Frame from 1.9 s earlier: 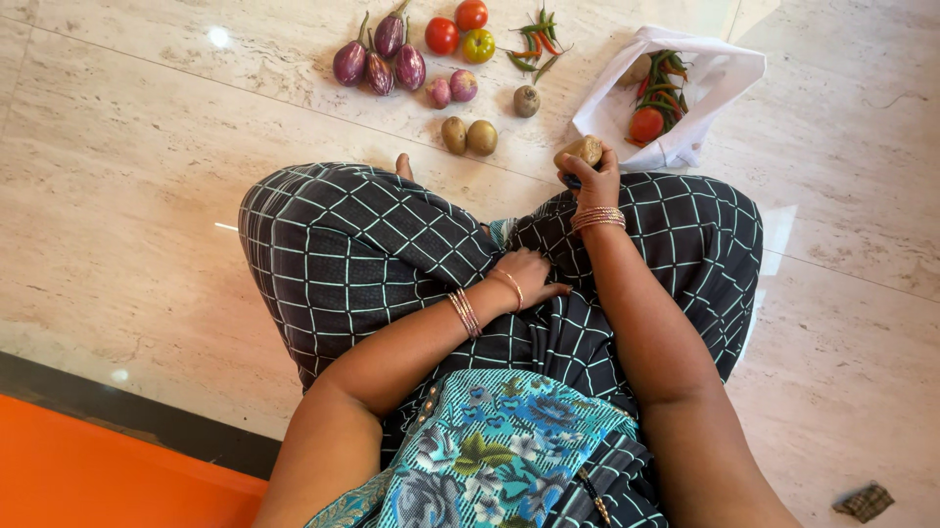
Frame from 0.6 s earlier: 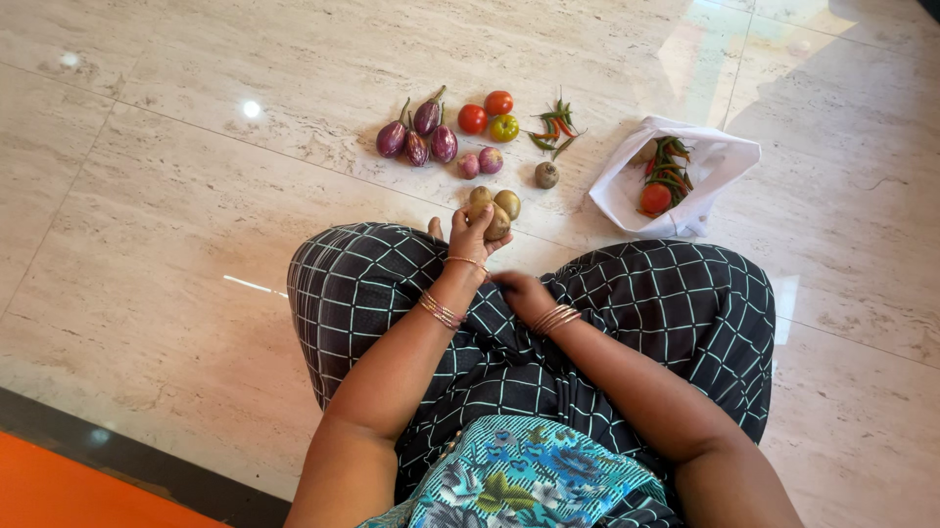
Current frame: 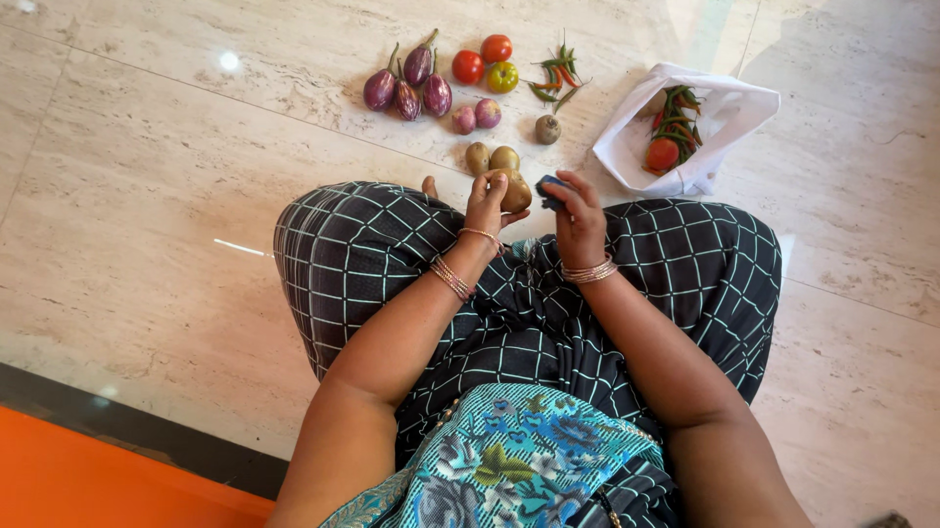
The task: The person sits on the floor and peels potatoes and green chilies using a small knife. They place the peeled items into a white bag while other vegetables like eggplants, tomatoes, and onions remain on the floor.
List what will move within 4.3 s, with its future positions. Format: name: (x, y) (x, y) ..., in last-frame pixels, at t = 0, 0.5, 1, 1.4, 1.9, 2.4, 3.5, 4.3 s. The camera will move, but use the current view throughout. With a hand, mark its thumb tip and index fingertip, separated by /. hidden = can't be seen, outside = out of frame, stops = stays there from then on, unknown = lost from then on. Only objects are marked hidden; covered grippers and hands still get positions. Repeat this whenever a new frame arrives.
large brown potato: (511, 191) (528, 206) (518, 206) (498, 197) (495, 193) (497, 191) (492, 190) (500, 198)
small blue cloth: (552, 192) (551, 197) (536, 194) (525, 198) stops
left hand: (500, 176)/(503, 174) (518, 187)/(526, 187) (506, 187)/(513, 189) (493, 182)/(496, 181) (489, 181)/(489, 179) (492, 179)/(490, 175) (483, 178)/(488, 176) (492, 177)/(495, 182)
right hand: (559, 204)/(547, 189) (556, 204)/(544, 186) (548, 204)/(533, 184) (537, 215)/(518, 199) stops

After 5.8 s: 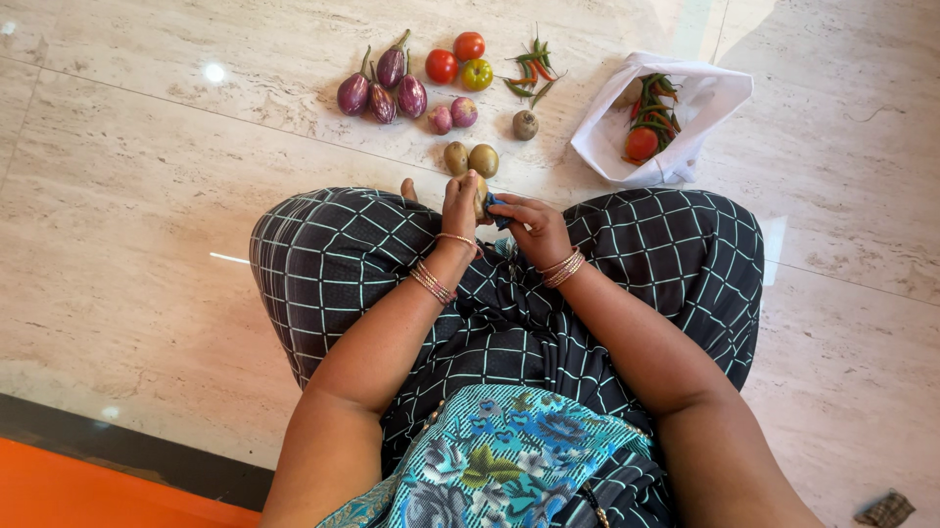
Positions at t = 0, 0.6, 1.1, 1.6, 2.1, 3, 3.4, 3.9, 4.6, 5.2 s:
large brown potato: (476, 197) (479, 199) (478, 196) (480, 192) (485, 190) (504, 199) (503, 199) (505, 198) (509, 197) (502, 190)
small blue cloth: (498, 210) (499, 206) (497, 206) (499, 203) (510, 196) (521, 199) (515, 198) (522, 197) (531, 187) (520, 190)
left hand: (469, 172)/(477, 176) (470, 178)/(484, 179) (469, 176)/(482, 176) (471, 175)/(482, 172) (483, 174)/(491, 170) (517, 206)/(507, 186) (518, 209)/(505, 187) (518, 211)/(507, 186) (513, 195)/(502, 183) (520, 197)/(502, 180)
right hand: (508, 223)/(493, 207) (513, 221)/(495, 206) (510, 220)/(493, 207) (512, 218)/(498, 203) (520, 205)/(506, 187) (531, 202)/(514, 180) (529, 203)/(508, 187) (532, 200)/(515, 182) (539, 193)/(530, 171) (537, 196)/(517, 183)

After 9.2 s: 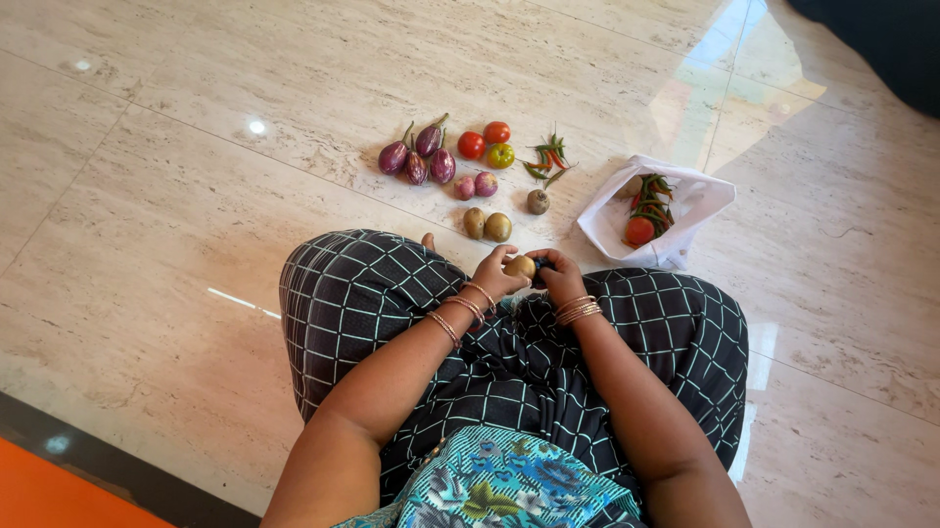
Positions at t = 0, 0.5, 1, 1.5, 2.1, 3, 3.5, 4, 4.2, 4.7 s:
large brown potato: (519, 268) (518, 271) (511, 264) (515, 264) (504, 260) (508, 268) (508, 265) (507, 265) (498, 259) (504, 267)
small blue cloth: (540, 271) (538, 268) (526, 263) (537, 262) (524, 269) stops
left hand: (529, 282)/(514, 250) (529, 283)/(517, 257) (525, 274)/(513, 256) (522, 265)/(516, 248) (506, 245)/(499, 242) (517, 262)/(505, 251) (519, 262)/(508, 248) (518, 260)/(506, 248) (511, 253)/(497, 244) (519, 259)/(504, 252)

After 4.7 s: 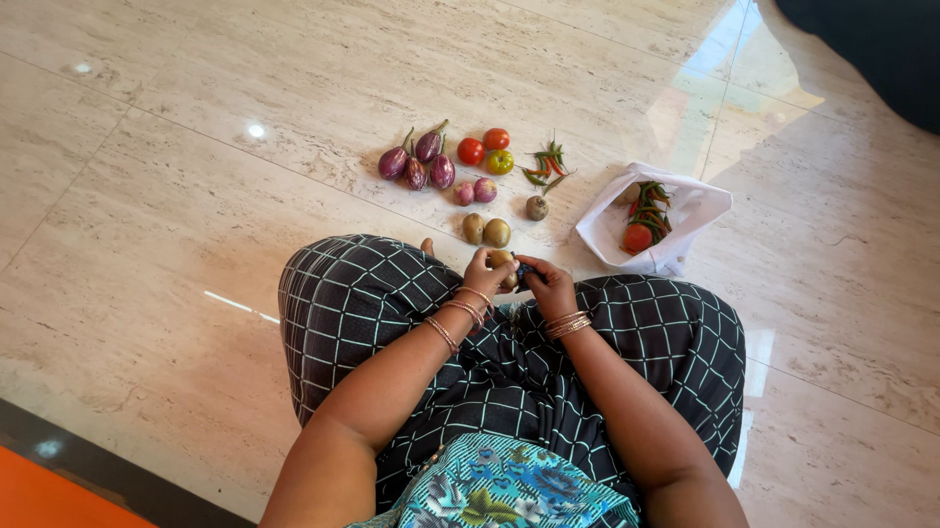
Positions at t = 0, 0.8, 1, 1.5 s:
left hand: (517, 262)/(502, 254) (505, 250)/(487, 250) stops
right hand: (526, 275)/(518, 259) (532, 274)/(521, 260) (517, 285)/(502, 273) (526, 274)/(518, 259)

